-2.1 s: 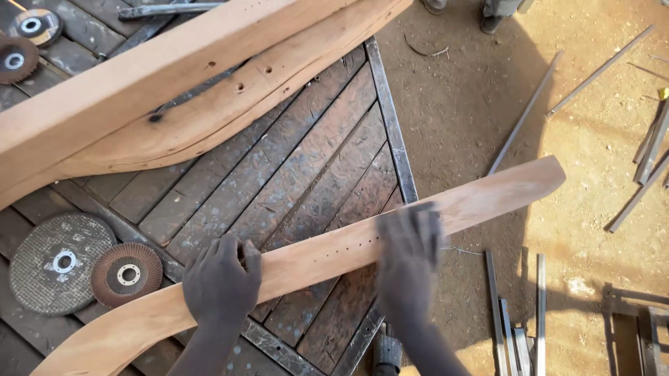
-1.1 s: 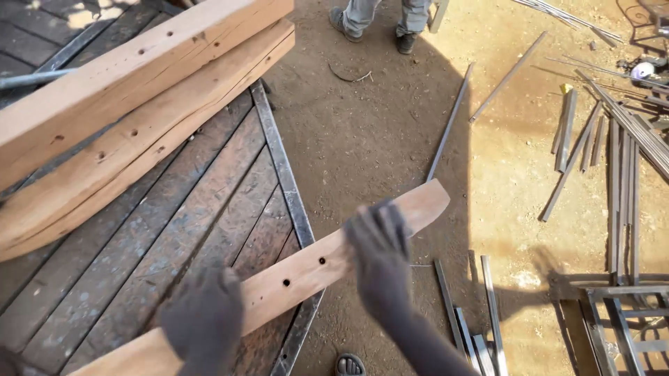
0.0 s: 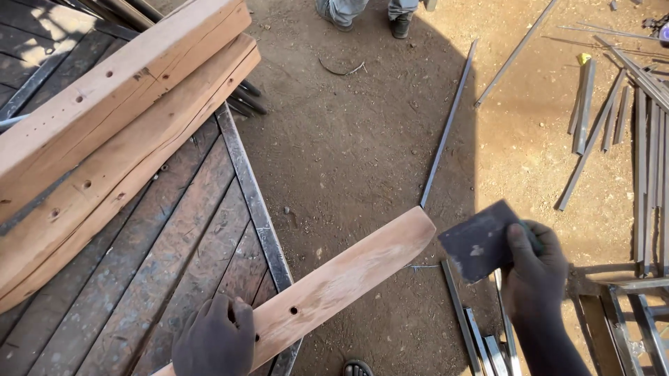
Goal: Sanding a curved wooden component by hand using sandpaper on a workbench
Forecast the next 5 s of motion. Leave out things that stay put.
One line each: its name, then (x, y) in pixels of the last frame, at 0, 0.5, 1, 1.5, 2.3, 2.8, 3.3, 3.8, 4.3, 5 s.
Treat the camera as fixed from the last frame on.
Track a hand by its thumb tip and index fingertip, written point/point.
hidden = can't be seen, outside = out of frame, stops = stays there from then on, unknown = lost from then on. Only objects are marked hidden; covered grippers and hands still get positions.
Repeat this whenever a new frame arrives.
long curved wooden piece: (298, 304) (297, 307) (292, 310) (292, 311) (278, 320) (276, 321) (276, 320) (272, 324) (260, 332) outside
dark sandpaper piece: (481, 241) (399, 264) (398, 265) (396, 259) (420, 234) (427, 228) (430, 231) (421, 260) (409, 269) (312, 305)
left hand: (236, 305)/(232, 315) (236, 303)/(234, 310) (235, 303)/(232, 315) (235, 304)/(233, 314) (237, 305)/(236, 311) (234, 303)/(233, 311) (235, 303)/(232, 310) (233, 304)/(233, 315) (225, 302)/(229, 312) outside
right hand: (514, 230)/(520, 227) (418, 255)/(417, 245) (403, 294)/(399, 246) (389, 291)/(371, 253) (419, 264)/(403, 219) (426, 262)/(410, 214) (429, 258)/(407, 219) (417, 291)/(402, 245) (412, 298)/(391, 254) (284, 319)/(296, 281)

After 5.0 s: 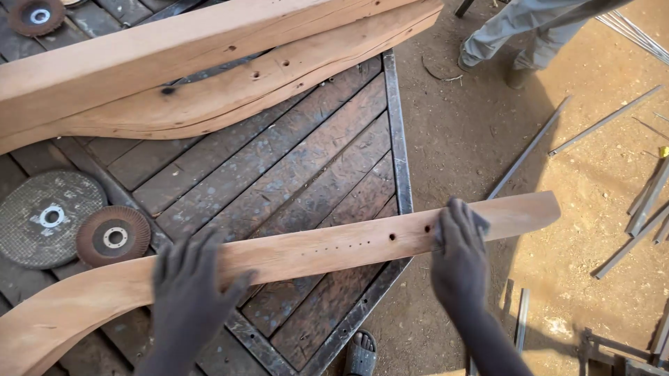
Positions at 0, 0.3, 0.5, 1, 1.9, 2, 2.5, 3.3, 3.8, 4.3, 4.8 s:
long curved wooden piece: (282, 257) (232, 260) (187, 284) (179, 266) (133, 266) (92, 284) outside outside outside outside outside
dark sandpaper piece: (462, 225) (181, 282) (200, 283) (419, 230) (245, 188) (143, 233) (141, 237) (116, 219) (109, 214) (41, 300) (63, 294)
left hand: (254, 276)/(221, 235) (65, 344)/(1, 300) outside outside/(27, 316) (24, 371)/outside (17, 374)/outside outside outside outside outside outside
right hand: (435, 227)/(445, 205) (163, 332)/(152, 292) (186, 323)/(168, 297) (428, 238)/(427, 214) (217, 212)/(230, 179) (147, 269)/(115, 235) (159, 281)/(123, 238) (126, 254)/(113, 221) (80, 233)/(108, 211) (16, 358)/(40, 303) (81, 329)/(54, 300)

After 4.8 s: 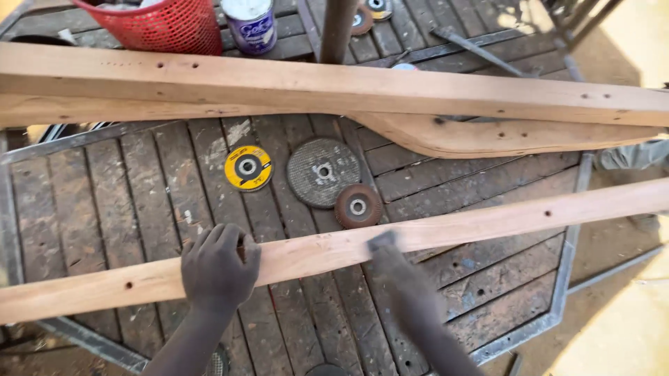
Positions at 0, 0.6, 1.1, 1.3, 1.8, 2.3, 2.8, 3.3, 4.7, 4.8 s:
long curved wooden piece: (324, 252) (314, 250) (314, 252) (319, 249) (318, 249) (313, 252) (290, 256) (285, 257) (274, 256) (281, 256)
dark sandpaper piece: (384, 244) (393, 237) (359, 249) (410, 231) (371, 230) (376, 233) (341, 252) (327, 253) (296, 237) (344, 242)
left hand: (245, 240)/(241, 245) (246, 242)/(239, 244) (248, 242)/(241, 245) (249, 244)/(241, 244) (245, 240)/(238, 243) (248, 239)/(239, 246) (239, 238)/(235, 242) (226, 223)/(225, 239) (191, 232)/(187, 228) (190, 236)/(183, 233)
right hand: (386, 272)/(382, 247) (396, 249)/(386, 231) (358, 279)/(349, 243) (419, 263)/(404, 236) (364, 226)/(358, 221) (376, 260)/(367, 229) (321, 273)/(342, 246) (343, 286)/(325, 265) (291, 235)/(275, 215) (332, 234)/(315, 216)

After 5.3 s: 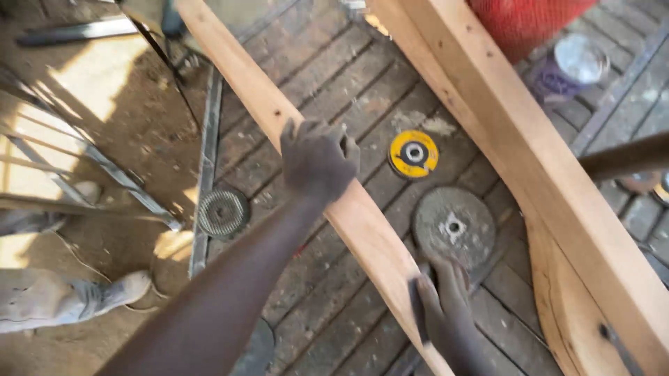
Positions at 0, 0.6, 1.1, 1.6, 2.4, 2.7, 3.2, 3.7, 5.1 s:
long curved wooden piece: (368, 235) (367, 237) (363, 233) (356, 229) (367, 247) (349, 213) (365, 236) (370, 240) (344, 190)
dark sandpaper piece: (420, 303) (411, 288) (407, 294) (390, 249) (418, 317) (379, 241) (415, 306) (445, 344) (355, 217)
left hand: (349, 139)/(343, 143) (346, 140)/(344, 137) (343, 138)/(339, 144) (343, 141)/(342, 147) (340, 139)/(338, 144) (337, 128)/(336, 141) (342, 132)/(339, 141) stops
right hand: (422, 279)/(421, 259) (408, 269)/(411, 247) (406, 275)/(407, 249) (381, 231)/(391, 206) (415, 313)/(425, 277) (380, 236)/(399, 203) (412, 303)/(430, 264) (434, 347)/(459, 304) (345, 215)/(373, 173)

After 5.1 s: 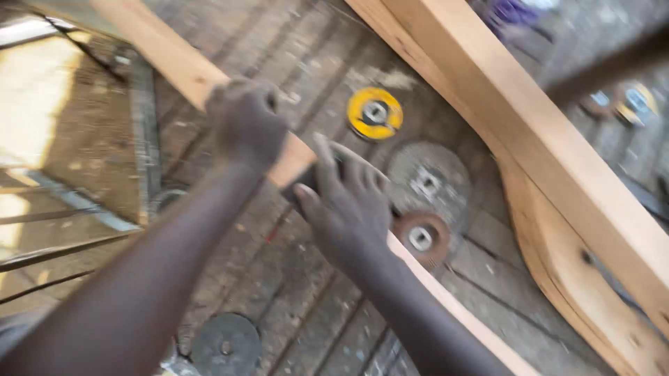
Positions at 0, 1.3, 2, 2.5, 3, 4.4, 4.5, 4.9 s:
long curved wooden piece: (295, 162) (348, 228) (451, 336) (406, 280) (381, 272) (336, 235) (330, 215) (322, 211)
dark sandpaper piece: (308, 188) (403, 285) (456, 313) (499, 335) (452, 309) (404, 300) (370, 252) (395, 293)
left hand: (279, 99)/(278, 114) (285, 98)/(275, 114) (421, 244)/(409, 237) (350, 179)/(341, 172) (299, 161)/(244, 138) (278, 137)/(198, 129) (281, 133)/(199, 125) (264, 122)/(195, 121)
right hand: (297, 188)/(319, 136) (380, 312)/(418, 243) unknown

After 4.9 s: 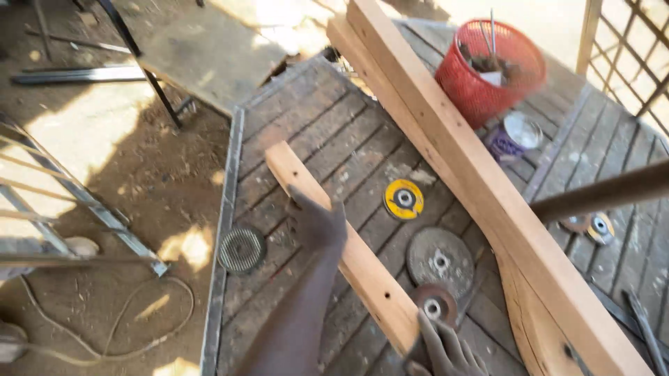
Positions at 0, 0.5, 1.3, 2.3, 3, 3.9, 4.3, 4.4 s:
long curved wooden piece: (366, 274) (339, 242) (346, 252) (334, 231) (337, 232) (339, 241) (371, 281) (377, 281)
dark sandpaper piece: (421, 350) (378, 295) (394, 307) (318, 181) (303, 153) (333, 198) outside outside
left hand: (335, 200)/(287, 190) (278, 148)/(282, 154) (268, 162)/(268, 156) (288, 184)/(283, 167) (296, 190)/(286, 173) (288, 188)/(282, 172) (293, 186)/(288, 170) (303, 192)/(290, 177)
right hand: (403, 360)/(417, 313) (357, 293)/(376, 256) (379, 299)/(400, 268) (308, 183)/(325, 170) (294, 152)/(309, 145) (324, 202)/(341, 179) outside/(487, 349) outside/(494, 355)

